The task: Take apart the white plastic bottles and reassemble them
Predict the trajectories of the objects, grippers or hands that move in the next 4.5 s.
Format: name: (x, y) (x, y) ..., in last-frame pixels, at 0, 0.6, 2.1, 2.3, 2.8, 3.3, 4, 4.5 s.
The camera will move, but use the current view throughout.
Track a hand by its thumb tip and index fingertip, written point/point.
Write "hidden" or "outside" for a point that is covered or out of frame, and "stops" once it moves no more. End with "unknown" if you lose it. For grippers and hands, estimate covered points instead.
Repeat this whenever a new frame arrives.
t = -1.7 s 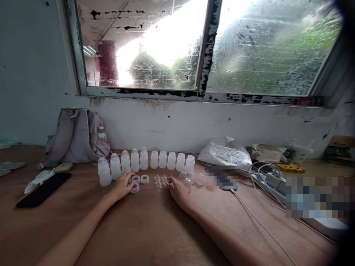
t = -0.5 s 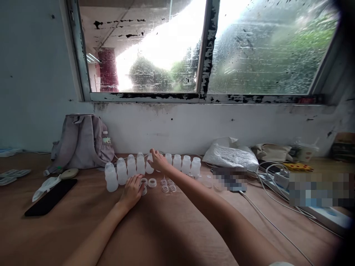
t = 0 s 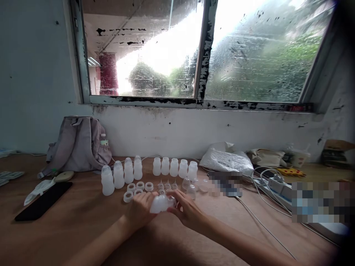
white plastic bottle: (158, 205) (130, 218) (151, 191) (151, 190) (155, 193) (158, 197) (160, 200) (156, 190)
clear plastic bottle cap: (171, 202) (216, 203) hidden hidden hidden hidden hidden hidden
white screw ring: (166, 202) (140, 210) (162, 184) (163, 181) (166, 182) (168, 184) (168, 184) (173, 180)
clear silicone nipple: hidden (145, 206) hidden (167, 177) (171, 178) (171, 179) (171, 178) (175, 175)
left hand: (159, 210)/(158, 195) (132, 224)/(131, 211) (163, 186)/(162, 188) (161, 182)/(162, 188) (164, 188)/(165, 185) (166, 193)/(166, 190) (166, 192)/(168, 191) (160, 181)/(159, 177)
right hand: (170, 209)/(168, 198) (212, 208)/(207, 200) (166, 186)/(163, 182) (166, 187)/(163, 175) (173, 173)/(179, 179) (177, 180)/(174, 178) (174, 178)/(173, 177) (179, 175)/(177, 175)

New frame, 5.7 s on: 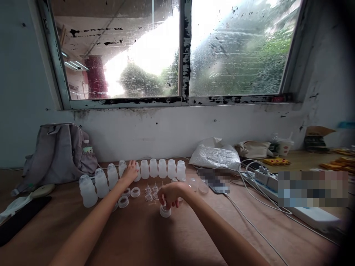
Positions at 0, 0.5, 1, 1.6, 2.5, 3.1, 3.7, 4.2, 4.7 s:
white screw ring: (165, 211) (160, 205) (154, 211) (148, 211) (141, 211) (133, 202) stops
clear silicone nipple: (165, 205) (160, 200) (153, 204) (148, 205) (163, 191) (164, 194) stops
left hand: (137, 170)/(138, 165) (146, 190)/(149, 181) (143, 214)/(148, 204) (146, 218)/(147, 208) (141, 215)/(141, 211) (133, 204)/(132, 196) stops
right hand: (167, 214)/(164, 206) (165, 208)/(161, 201) (159, 211)/(155, 207) (150, 221)/(151, 209) (167, 199)/(163, 190) (169, 196)/(166, 192) (167, 193)/(166, 192) (181, 184)/(179, 184) (185, 183)/(183, 182)

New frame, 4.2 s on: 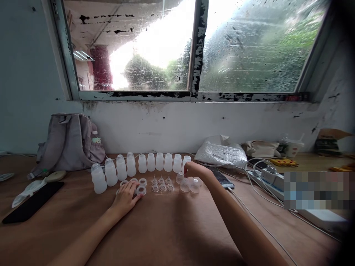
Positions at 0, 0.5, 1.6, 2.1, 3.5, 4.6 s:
white plastic bottle: (131, 166) (131, 166) (133, 166) (149, 178) (165, 214) (164, 227)
clear plastic bottle cap: (130, 154) (130, 154) hidden (145, 161) (163, 183) (201, 184)
white screw ring: (130, 159) (130, 159) hidden (147, 167) (166, 196) (172, 201)
left hand: (141, 194)/(141, 186) (142, 193)/(141, 187) (135, 162)/(133, 158) (148, 162)/(143, 154) (165, 191)/(173, 197) (170, 203)/(180, 214)
right hand: (187, 178)/(186, 178) (191, 178)/(189, 176) (184, 173)/(185, 172) (160, 169)/(159, 165) (158, 174)/(167, 181) (200, 189)/(201, 181)

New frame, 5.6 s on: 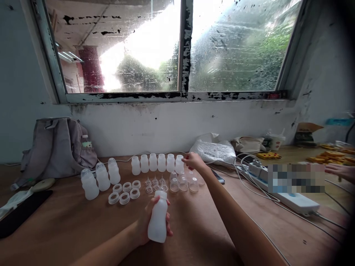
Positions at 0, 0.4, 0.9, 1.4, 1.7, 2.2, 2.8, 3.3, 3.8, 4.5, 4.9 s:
white plastic bottle: (158, 221) (155, 208) (152, 206) (149, 201) (151, 201) (151, 202) (145, 189) (129, 169) stops
white screw ring: (161, 196) (154, 187) (152, 187) (153, 181) (155, 182) (156, 179) (163, 177) (162, 184) (162, 188) (157, 202) (150, 204)
clear silicone nipple: (162, 189) (153, 181) (154, 178) (155, 175) (156, 176) (158, 173) (164, 171) (163, 178) (163, 181) (157, 196) (151, 200)
left hand: (158, 195)/(169, 205) (164, 202)/(162, 195) (159, 201)/(158, 196) (156, 197)/(160, 190) (158, 187)/(159, 187) (158, 190)/(159, 187) (149, 187)/(144, 185) (135, 161)/(129, 161) (131, 162)/(127, 161) (131, 200)/(133, 179) (135, 200)/(136, 182)
right hand: (181, 163)/(185, 165) (150, 175)/(161, 181) (145, 186)/(155, 185) (157, 175)/(159, 173) (155, 168)/(163, 175) (157, 170)/(159, 172) (166, 171)/(163, 172) (164, 177)/(162, 180) (163, 183)/(162, 184) (158, 213)/(157, 199) (152, 211)/(154, 197)

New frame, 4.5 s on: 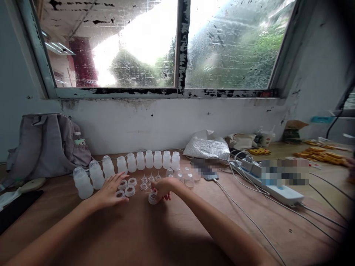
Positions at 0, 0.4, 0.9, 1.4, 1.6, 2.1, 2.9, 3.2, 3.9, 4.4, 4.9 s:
white screw ring: (154, 199) (146, 200) (145, 201) (143, 201) (141, 202) (141, 204) (133, 206) (124, 208) (115, 203) (110, 203) (110, 203)
clear silicone nipple: (154, 193) (147, 197) (146, 197) (144, 199) (143, 200) (143, 200) (145, 194) stops
clear plastic bottle cap: (107, 158) (107, 158) (107, 158) (107, 158) (107, 158) (107, 158) (107, 158) (107, 158) (107, 158) (107, 158) (111, 166)
white screw ring with nipple: (108, 163) (108, 163) (108, 163) (108, 163) (108, 163) (108, 163) (108, 163) (108, 163) (108, 163) (108, 163) (114, 169)
left hand: (127, 197)/(129, 177) (131, 197)/(132, 179) (134, 192)/(135, 179) (139, 212)/(142, 197) (138, 212)/(143, 197) (137, 213)/(143, 201) (134, 210)/(137, 205) (129, 209)/(127, 207) (119, 203)/(123, 199) (115, 187)/(118, 181) (112, 156)/(109, 154)
right hand: (155, 209)/(153, 195) (149, 207)/(150, 194) (143, 201)/(145, 194) (146, 200)/(146, 201) (146, 199)/(145, 201) (148, 202)/(143, 200) (150, 195)/(146, 190) (151, 193)/(145, 189) (151, 195)/(146, 193) stops

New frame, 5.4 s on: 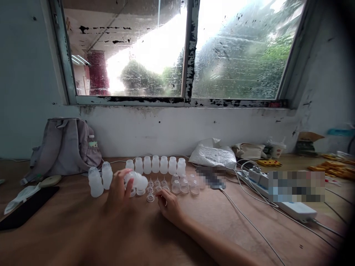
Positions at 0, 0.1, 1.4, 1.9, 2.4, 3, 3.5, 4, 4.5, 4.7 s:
white plastic bottle: (139, 182) (142, 191) (151, 215) (143, 224) (145, 228) (144, 219) (148, 210) (147, 222) (142, 230) (140, 225)
clear plastic bottle cap: (128, 178) (131, 186) (163, 202) (196, 171) (205, 184) (204, 185) stops
white screw ring with nipple: (133, 180) (135, 188) (159, 207) (157, 207) (159, 213) (156, 202) (156, 201) (158, 207) (157, 207) (155, 204)
left hand: (131, 180)/(131, 171) (133, 187)/(134, 178) (158, 228)/(160, 209) (152, 225)/(158, 217) (153, 233)/(160, 220) (155, 220)/(157, 207) (152, 217)/(153, 200) (158, 227)/(160, 212) (149, 220)/(159, 219) (146, 216)/(156, 215)
right hand: (161, 198)/(156, 199) (161, 197)/(157, 198) (158, 199)/(164, 205) (198, 168)/(201, 170) (204, 188)/(204, 180) (181, 180)/(181, 179) (152, 201)/(155, 202) (154, 199)/(162, 209) (153, 204)/(156, 205) (155, 205)/(155, 190)

